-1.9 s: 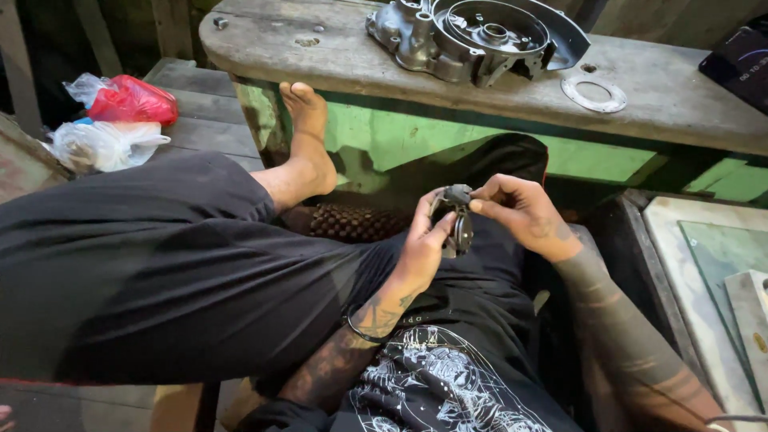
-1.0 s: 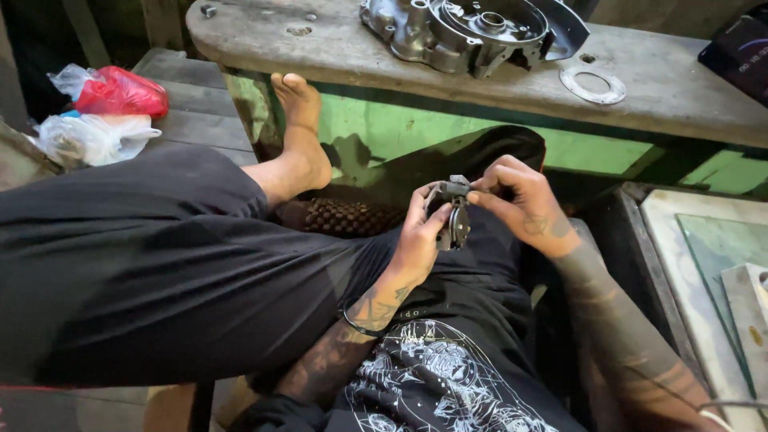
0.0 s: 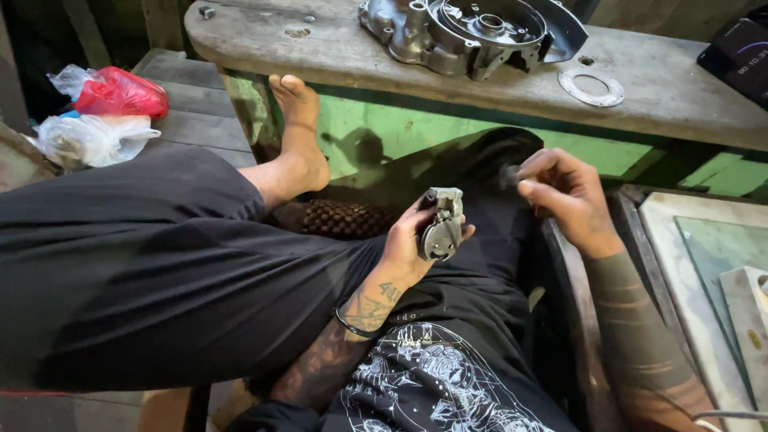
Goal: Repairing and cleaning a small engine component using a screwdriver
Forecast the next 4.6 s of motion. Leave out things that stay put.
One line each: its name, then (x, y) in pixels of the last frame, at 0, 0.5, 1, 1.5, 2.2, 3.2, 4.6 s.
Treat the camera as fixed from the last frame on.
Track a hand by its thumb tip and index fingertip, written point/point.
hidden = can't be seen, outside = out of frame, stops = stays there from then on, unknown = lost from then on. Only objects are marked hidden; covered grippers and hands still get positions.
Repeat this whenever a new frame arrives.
gray toothbrush: (528, 181) (508, 194) (523, 175) (518, 178) (512, 194) stops
left hand: (438, 209)/(447, 198) (439, 210)/(445, 195) (440, 214)/(456, 203) (438, 216)/(454, 205) (443, 219)/(462, 210) (445, 224)/(462, 212) (434, 220)/(453, 211)
right hand: (520, 189)/(522, 179) (483, 204)/(489, 193) (505, 178)/(514, 172) (496, 184)/(507, 182) (484, 204)/(496, 201) stops

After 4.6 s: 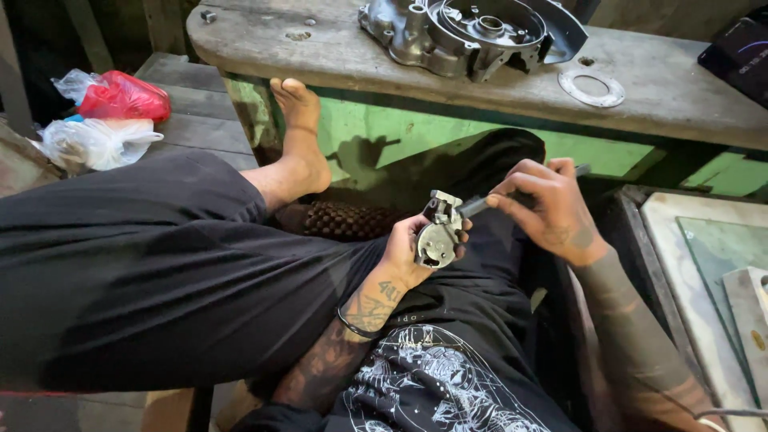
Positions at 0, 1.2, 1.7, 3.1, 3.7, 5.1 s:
small metal carburetor cap with pulley: (438, 230) (444, 240) (442, 236) (456, 245) stops
gray toothbrush: (516, 193) (512, 196) (527, 185) (507, 210) (512, 214) (505, 212)
left hand: (435, 221)/(454, 212) (444, 227)/(463, 213) (439, 226)/(460, 211) (454, 239)/(462, 223) (457, 240)/(463, 223) (456, 248)/(465, 231)
right hand: (487, 204)/(497, 200) (483, 205)/(493, 207) (501, 192)/(511, 192) (490, 204)/(501, 218) (481, 219)/(503, 229) (477, 215)/(501, 216)

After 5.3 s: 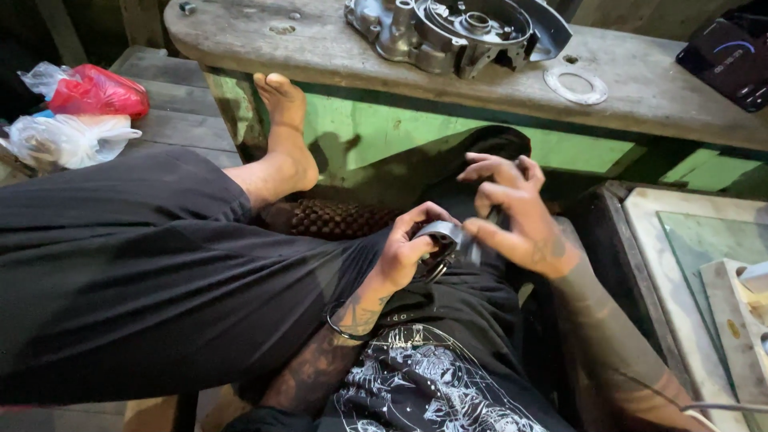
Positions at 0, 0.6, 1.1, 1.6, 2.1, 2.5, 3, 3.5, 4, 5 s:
small metal carburetor cap with pulley: (439, 245) (444, 246) (444, 245) (448, 253) (456, 267) (456, 272) (453, 262) (450, 258) (454, 256) (453, 263)
gray toothbrush: (491, 214) (491, 207) (488, 221) (486, 220) (492, 238) (490, 245) (490, 233) (485, 230) (486, 213) (485, 222)
left hand: (439, 244)/(450, 225) (443, 242)/(452, 224) (437, 242)/(450, 223) (449, 251)/(462, 233) (452, 265)/(469, 241) (451, 268)/(468, 241) (451, 260)/(459, 236) (445, 255)/(453, 229) (444, 253)/(455, 228) (445, 261)/(459, 235)
right hand: (460, 224)/(490, 220) (471, 205)/(501, 199) (461, 228)/(486, 219) (463, 218)/(490, 212) (454, 251)/(487, 235) (452, 259)/(486, 237) (463, 224)/(495, 214) (451, 241)/(486, 222) (463, 205)/(498, 199) (455, 221)/(491, 213)

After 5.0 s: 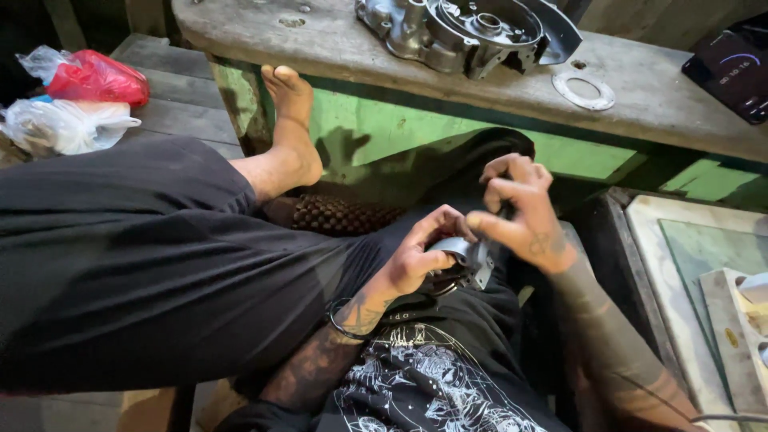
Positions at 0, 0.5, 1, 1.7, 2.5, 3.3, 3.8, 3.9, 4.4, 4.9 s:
small metal carburetor cap with pulley: (461, 263) (465, 269) (465, 267) (461, 253) (455, 260) (459, 250) (455, 247) (455, 246) (423, 219) (388, 199)
gray toothbrush: (494, 223) (492, 221) (493, 231) (499, 219) (492, 242) (495, 214) (493, 218) (493, 212) (516, 190) (469, 206)
left hand: (453, 261)/(467, 236) (466, 267)/(477, 237) (457, 261)/(465, 231) (457, 251)/(464, 224) (456, 256)/(466, 227) (453, 248)/(462, 222) (449, 242)/(457, 215) (450, 243)/(458, 215) (412, 196)/(427, 186) (363, 191)/(373, 182)
right hand: (464, 222)/(501, 214) (467, 209)/(502, 205) (457, 234)/(493, 224) (473, 210)/(508, 206) (458, 253)/(495, 236) (471, 201)/(504, 205) (466, 208)/(498, 212) (469, 203)/(502, 207) (497, 168)/(511, 195) (471, 207)/(468, 209)

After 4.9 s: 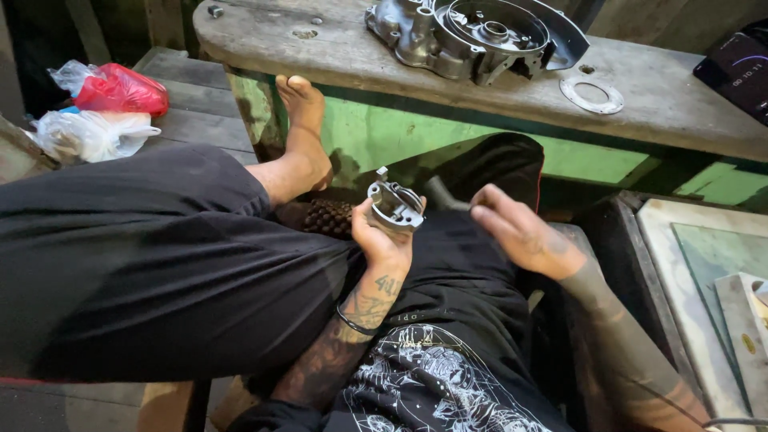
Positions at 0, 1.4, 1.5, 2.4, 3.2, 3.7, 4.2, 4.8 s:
small metal carburetor cap with pulley: (396, 203) (429, 213) (416, 207) (402, 201) (402, 201) (403, 202) (311, 231) (399, 220)
gray toothbrush: (475, 210) (471, 218) (466, 230) (463, 233) (460, 237) (459, 221) (436, 214) (495, 153)
left hand: (371, 195)/(381, 187) (416, 204)/(412, 190) (397, 198)/(394, 185) (377, 199)/(379, 185) (378, 199)/(380, 184) (373, 198)/(373, 181) (265, 252)/(275, 196) (364, 205)/(382, 186)
right hand: (477, 211)/(475, 212) (467, 230)/(467, 218) (462, 242)/(463, 232) (463, 246)/(465, 239) (458, 248)/(461, 237) (458, 236)/(458, 221) (434, 215)/(422, 234) (496, 166)/(492, 162)

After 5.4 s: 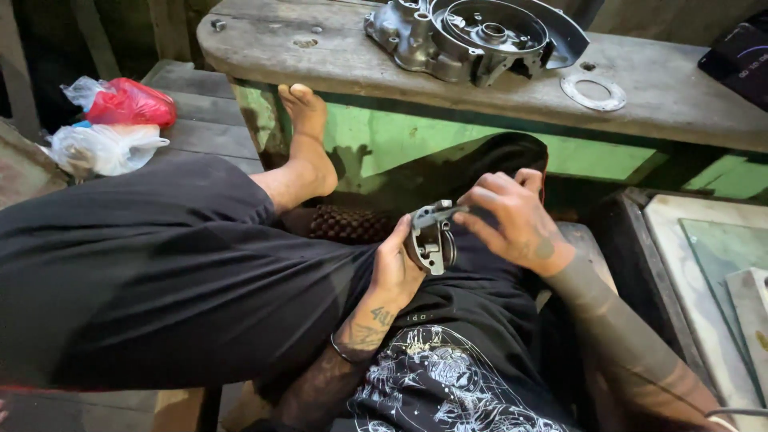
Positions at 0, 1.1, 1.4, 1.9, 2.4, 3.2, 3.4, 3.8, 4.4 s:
small metal carburetor cap with pulley: (432, 239) (414, 230) (409, 226) (401, 226) (421, 235) (426, 235) (420, 232) (401, 231) (423, 237)
gray toothbrush: (468, 208) (454, 225) (448, 235) (447, 247) (446, 232) (458, 261) (455, 255) (449, 257) (461, 256)
left hand: (410, 214)/(431, 211) (387, 215)/(395, 209) (382, 217)/(388, 206) (367, 221)/(374, 209) (395, 224)/(404, 211) (399, 217)/(412, 208) (389, 216)/(401, 208) (375, 224)/(382, 207) (406, 228)/(412, 212)
right hand: (456, 221)/(464, 209) (450, 232)/(459, 227) (442, 243)/(453, 241) (444, 257)/(457, 252) (439, 239)/(443, 235) (453, 267)/(461, 256) (448, 266)/(449, 254) (447, 261)/(453, 254) (460, 262)/(479, 258)

